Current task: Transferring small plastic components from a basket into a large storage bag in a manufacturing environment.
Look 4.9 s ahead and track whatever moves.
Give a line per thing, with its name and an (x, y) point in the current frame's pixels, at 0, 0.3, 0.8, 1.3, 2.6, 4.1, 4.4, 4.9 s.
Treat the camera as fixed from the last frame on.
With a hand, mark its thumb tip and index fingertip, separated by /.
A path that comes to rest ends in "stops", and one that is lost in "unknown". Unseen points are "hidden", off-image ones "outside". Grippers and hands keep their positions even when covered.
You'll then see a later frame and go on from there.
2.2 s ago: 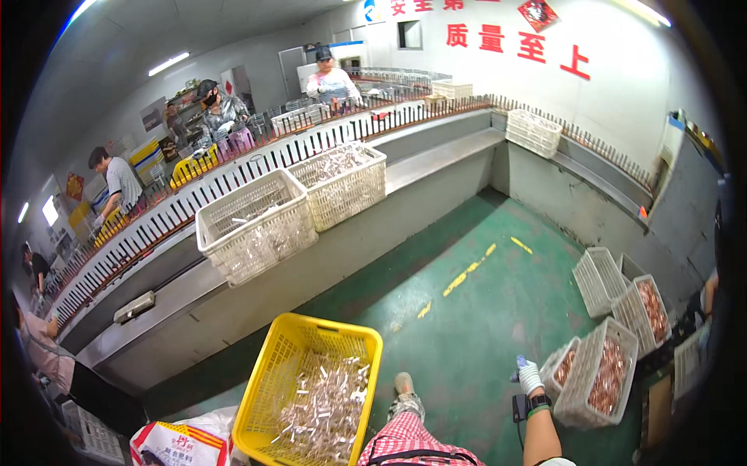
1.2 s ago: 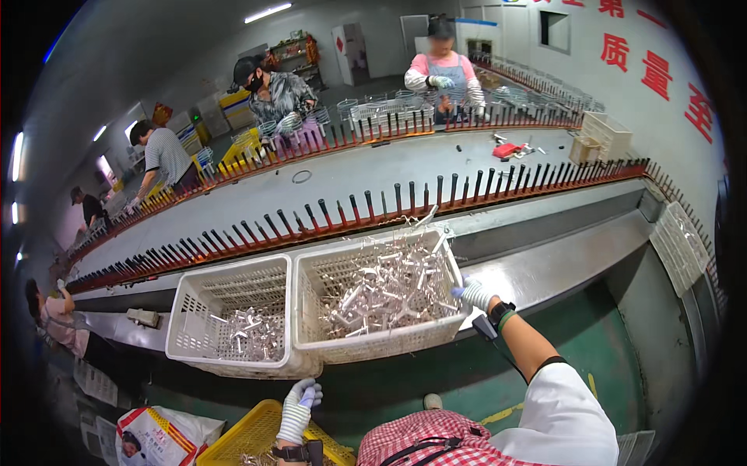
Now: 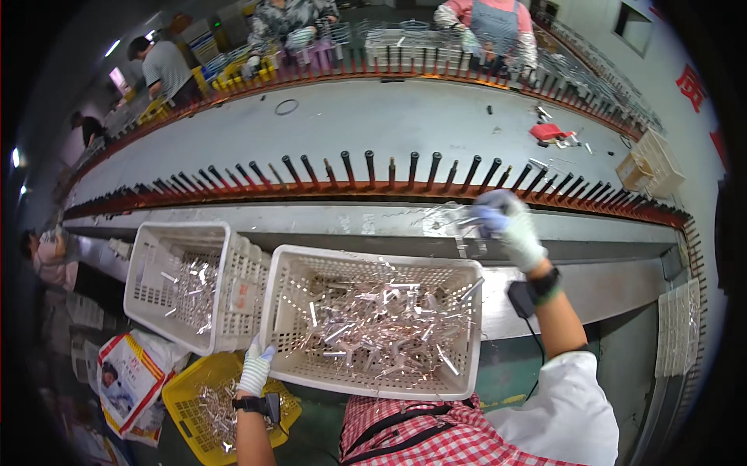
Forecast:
white slotted plastic basket: (373, 323) (378, 320) (353, 336) (276, 449) hidden hidden hidden hidden
small bunch of shiny plastic scraps: (449, 224) (391, 332) hidden hidden hidden hidden hidden hidden
left hand: (272, 348)/(264, 333) (276, 343)/(268, 322) (284, 363)/(282, 341) outside unknown
right hand: (478, 216)/(483, 218) (440, 347)/(437, 305) (486, 330)/(467, 332) (337, 360)/(330, 369) outside unknown

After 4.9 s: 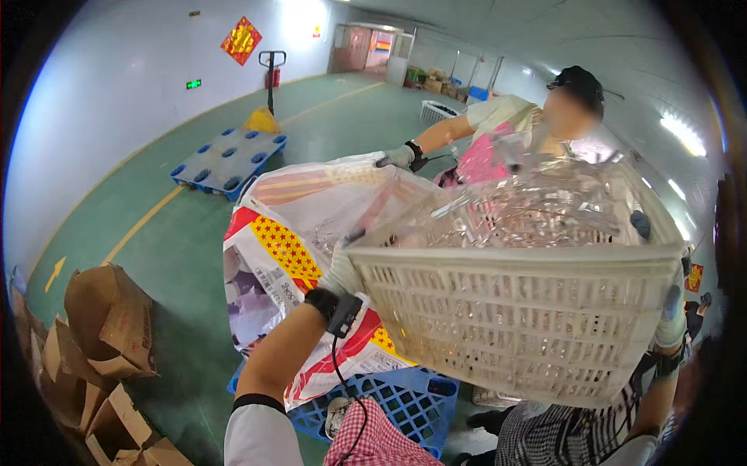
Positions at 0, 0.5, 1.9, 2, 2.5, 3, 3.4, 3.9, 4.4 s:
white slotted plastic basket: (514, 291) (450, 258) (391, 258) (396, 262) (419, 211) (399, 214) (408, 192) (459, 160) (513, 184)
left hand: (350, 235)/(376, 235) (327, 304)/(355, 305) (317, 300)/(329, 289) (318, 314)/(336, 325) (366, 331)/(390, 336) (380, 299)/(397, 298) (367, 275)/(391, 274) (386, 218)/(399, 224) (441, 184)/(440, 181)
right hand: (664, 279)/(652, 254) (467, 167)/(461, 161) (420, 268)/(432, 269) (429, 259)/(439, 262) (490, 221)/(491, 192) (458, 219)/(468, 187) (473, 236)/(485, 191) (569, 210)/(577, 190) (585, 225)/(567, 227)

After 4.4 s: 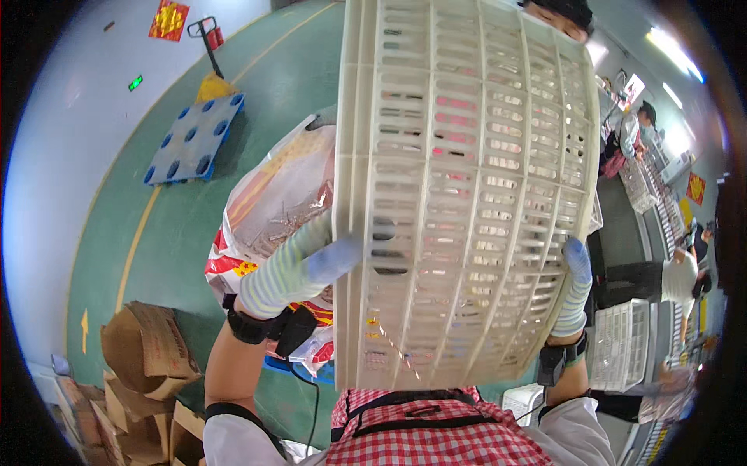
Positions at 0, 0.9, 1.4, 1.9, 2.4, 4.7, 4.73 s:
white slotted plastic basket: (461, 198) (506, 236) (505, 260) (521, 268) (556, 263) outside outside
left hand: (337, 251)/(351, 217) (330, 229)/(331, 237) (362, 334)/(382, 311) (377, 320)/(403, 310) (296, 220)/(297, 229) outside outside
right hand: (571, 242)/(550, 226) (566, 300)/(553, 274) (574, 314)/(560, 277) (580, 332)/(565, 297) (602, 386)/(605, 374) outside outside

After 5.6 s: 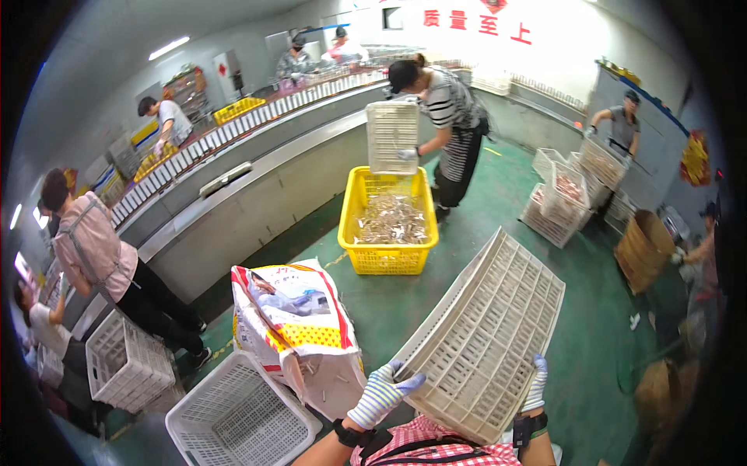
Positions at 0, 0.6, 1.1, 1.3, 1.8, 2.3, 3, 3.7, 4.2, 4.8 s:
white slotted plastic basket: (481, 338) (350, 205) (296, 160) (286, 155) (292, 141) (287, 137) stops
white woven sack with red and yellow print: (298, 326) (298, 326) (298, 326) (298, 326) (298, 326) (310, 344) (305, 335) (337, 371) (386, 394) (465, 415)
left hand: (422, 376)/(416, 368) (346, 204)/(334, 200) (320, 170)/(321, 167) (302, 164)/(295, 153) (350, 293)/(349, 316) (353, 354)/(358, 383) (373, 291)/(365, 291) (422, 426)/(413, 433) outside outside
right hand: (539, 355)/(522, 348) (401, 240)/(392, 247) (331, 175)/(328, 180) (313, 159)/(312, 162) (292, 137)/(294, 145) (308, 202)/(315, 201) (358, 296)/(353, 298) (421, 321)/(413, 329) (486, 372)/(480, 366) (563, 379)/(556, 380)

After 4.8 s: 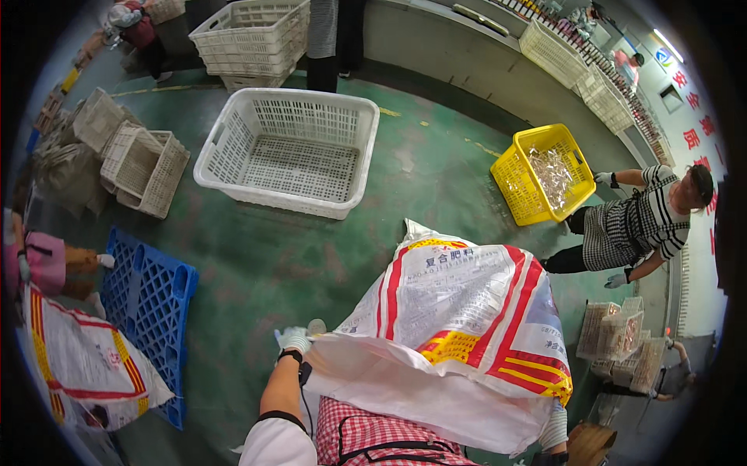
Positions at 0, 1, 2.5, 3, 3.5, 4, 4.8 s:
white woven sack with red and yellow print: (444, 338) (338, 359) (77, 327) (69, 319) (52, 314) (58, 309) hidden
left hand: (313, 339)/(305, 327) (241, 359)/(251, 333) unknown
right hand: (555, 394)/(546, 391) (526, 302)/(520, 285) (75, 299)/(84, 299) (57, 313)/(64, 307) (48, 331)/(53, 325) (59, 352)/(68, 351) (389, 357)/(376, 350)

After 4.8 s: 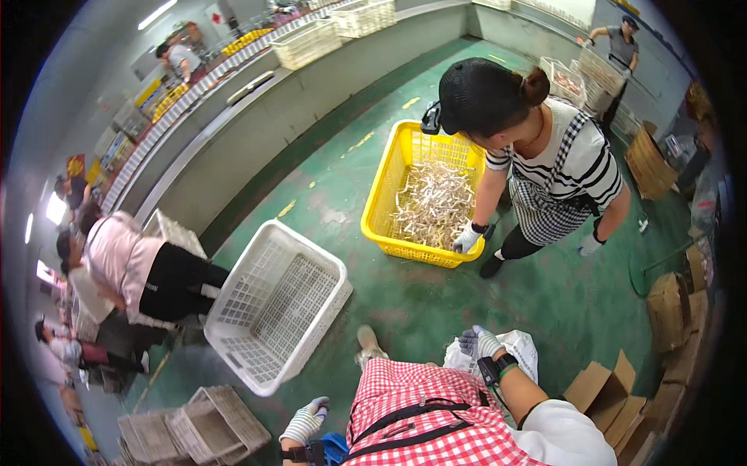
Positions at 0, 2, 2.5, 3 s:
yellow plastic basket: (427, 193) (425, 152) (410, 176) (366, 188)
left hand: (322, 410)/(324, 399) (362, 188)/(361, 198) (357, 162)/(361, 173) (336, 143)/(351, 153)
right hand: (475, 325)/(464, 334) (375, 216)/(379, 224) (346, 214)/(349, 223) (297, 232)/(308, 244)

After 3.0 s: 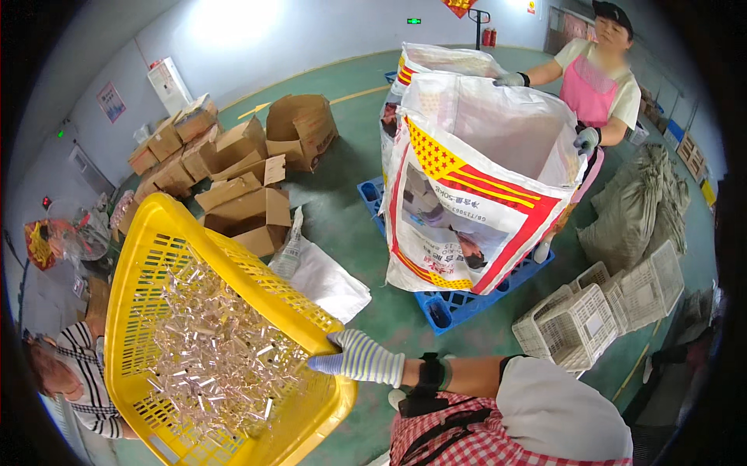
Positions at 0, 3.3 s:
yellow plastic basket: (222, 344) (644, 79)
right hand: (313, 366)/(316, 360) (622, 181)/(612, 200)

